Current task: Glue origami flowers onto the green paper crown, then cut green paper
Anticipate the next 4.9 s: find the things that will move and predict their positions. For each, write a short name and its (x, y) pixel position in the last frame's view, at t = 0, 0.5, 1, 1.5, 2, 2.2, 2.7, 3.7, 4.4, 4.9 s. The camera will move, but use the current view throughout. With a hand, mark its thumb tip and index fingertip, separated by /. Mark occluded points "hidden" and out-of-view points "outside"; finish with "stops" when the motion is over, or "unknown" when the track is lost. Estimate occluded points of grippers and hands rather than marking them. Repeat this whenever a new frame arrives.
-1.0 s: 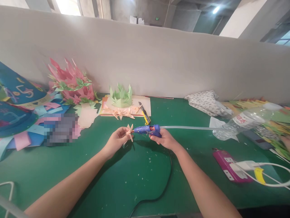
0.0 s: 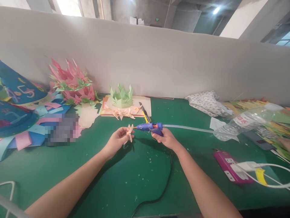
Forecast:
blue hot glue gun: (150, 127) (148, 131) (148, 131) (148, 131) (148, 130) (148, 129) (149, 128) (165, 120) (167, 122) (167, 122)
peach origami flower: (130, 132) (130, 132) (130, 132) (130, 132) (129, 131) (129, 130) (126, 128) (130, 131) (131, 132) (132, 136)
left hand: (132, 133)/(131, 132) (132, 134)/(130, 132) (132, 134)/(130, 132) (132, 133)/(130, 131) (131, 132)/(129, 131) (131, 131)/(129, 131) (128, 129)/(127, 128) (132, 133)/(132, 130) (134, 137)/(134, 133) (136, 139)/(134, 137)
right hand: (152, 134)/(153, 136) (150, 138)/(152, 139) (150, 138)/(152, 140) (150, 138)/(153, 140) (152, 136)/(151, 139) (152, 136)/(149, 139) (154, 132)/(151, 130) (167, 123)/(168, 126) (136, 142)/(138, 140) (140, 138)/(139, 140)

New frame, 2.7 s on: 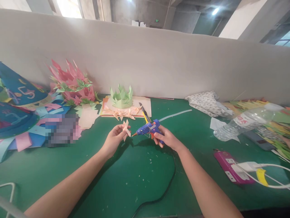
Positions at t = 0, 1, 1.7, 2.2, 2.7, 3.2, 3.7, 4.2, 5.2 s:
blue hot glue gun: (149, 128) (165, 120) (167, 122) stops
peach origami flower: (126, 128) (130, 132) (131, 133) (132, 136) (132, 138) (131, 141) (131, 142) stops
left hand: (128, 129)/(127, 128) (132, 134)/(132, 130) (134, 138)/(134, 133) (135, 139)/(134, 138) (135, 140)/(134, 140) (132, 144)/(132, 143) (132, 145)/(132, 143) (136, 143)/(133, 140) (137, 144)/(134, 140)
right hand: (153, 133)/(151, 131) (167, 123)/(168, 126) (136, 142)/(138, 140) (140, 138)/(139, 141) (140, 140)/(139, 143) (137, 142)/(133, 139) (137, 143)/(136, 142) stops

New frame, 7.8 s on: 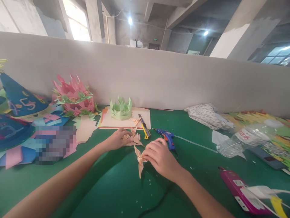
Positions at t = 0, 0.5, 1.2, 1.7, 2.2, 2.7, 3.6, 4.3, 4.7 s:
blue hot glue gun: (167, 136) (167, 136) (167, 136) (167, 136) (167, 136) (167, 136) (167, 137) (159, 132) (150, 136)
green paper crown: (121, 110) (121, 110) (121, 110) (119, 112) (120, 126) (121, 127) (120, 129) (118, 131) (118, 131)
peach origami flower: (140, 160) (142, 162) (149, 169) stops
bunch of peach origami flowers: (133, 139) (131, 155) stops
left hand: (131, 136)/(131, 134) (139, 125)/(141, 122) (119, 115)/(117, 109) (120, 118)/(120, 116) (124, 139)/(121, 141) (123, 142)/(122, 145) (119, 138)/(120, 137) stops
right hand: (146, 153)/(144, 158) (147, 154)/(146, 160) (153, 138)/(146, 140) (151, 139)/(145, 140) (128, 140)/(128, 128) (132, 133)/(133, 134) (170, 137)/(175, 141) (160, 139)/(158, 138) (150, 144)/(149, 146)

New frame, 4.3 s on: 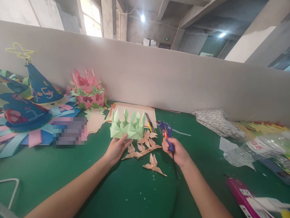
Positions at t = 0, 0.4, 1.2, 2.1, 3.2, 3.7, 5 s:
blue hot glue gun: (167, 132) (159, 134) (149, 141) (151, 141) (152, 142) stops
left hand: (128, 134)/(129, 133) (127, 135)/(129, 134) (128, 134)/(134, 135) (127, 134)/(133, 135) (130, 135)/(136, 134) (129, 134)/(135, 133) (131, 136)/(136, 132)
right hand: (167, 138)/(165, 138) (158, 142)/(156, 143) (149, 148)/(147, 147) (150, 148)/(149, 147) (151, 148)/(151, 147) stops

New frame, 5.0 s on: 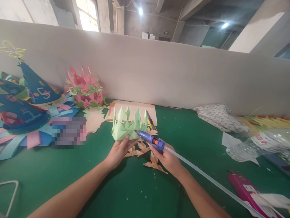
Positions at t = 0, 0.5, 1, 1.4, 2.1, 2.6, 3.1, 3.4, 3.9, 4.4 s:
blue hot glue gun: (153, 141) (155, 139) (153, 140) (155, 139) (154, 139) (154, 138) (154, 141) (152, 143) (176, 131) (171, 134)
green paper crown: (129, 127) (129, 127) (129, 127) (129, 127) (129, 127) (129, 127) (127, 125) (126, 124) (123, 122) (123, 123)
left hand: (130, 135)/(135, 130) (129, 135)/(135, 131) (130, 135)/(135, 131) (129, 135)/(134, 130) (130, 135)/(134, 130) (130, 135)/(135, 130) (127, 133)/(132, 130) (126, 132)/(131, 130) (122, 129)/(125, 125) (121, 130)/(122, 124)
right hand: (153, 147)/(152, 145) (153, 146)/(153, 145) (153, 147)/(152, 145) (154, 146)/(153, 144) (153, 146)/(152, 145) (154, 146)/(153, 145) (153, 148)/(152, 143) (152, 149)/(152, 146) (172, 133)/(173, 139) (168, 136)/(169, 137)

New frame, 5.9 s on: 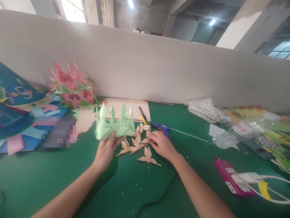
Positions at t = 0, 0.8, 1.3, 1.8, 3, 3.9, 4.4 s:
peach origami flower: (147, 139) (127, 132) (124, 133) (124, 133) (124, 135) (122, 133) (122, 133)
left hand: (115, 131)/(118, 127) (119, 135)/(125, 134) (120, 137)/(127, 134) (122, 139)/(127, 140) (124, 140)/(129, 138) (121, 135)/(126, 139) (121, 136)/(125, 137)
right hand: (150, 140)/(147, 141) (130, 135)/(127, 138) (127, 134)/(125, 137) (126, 134)/(125, 138) (127, 137)/(124, 140) (125, 136)/(122, 133) (123, 136)/(121, 134)

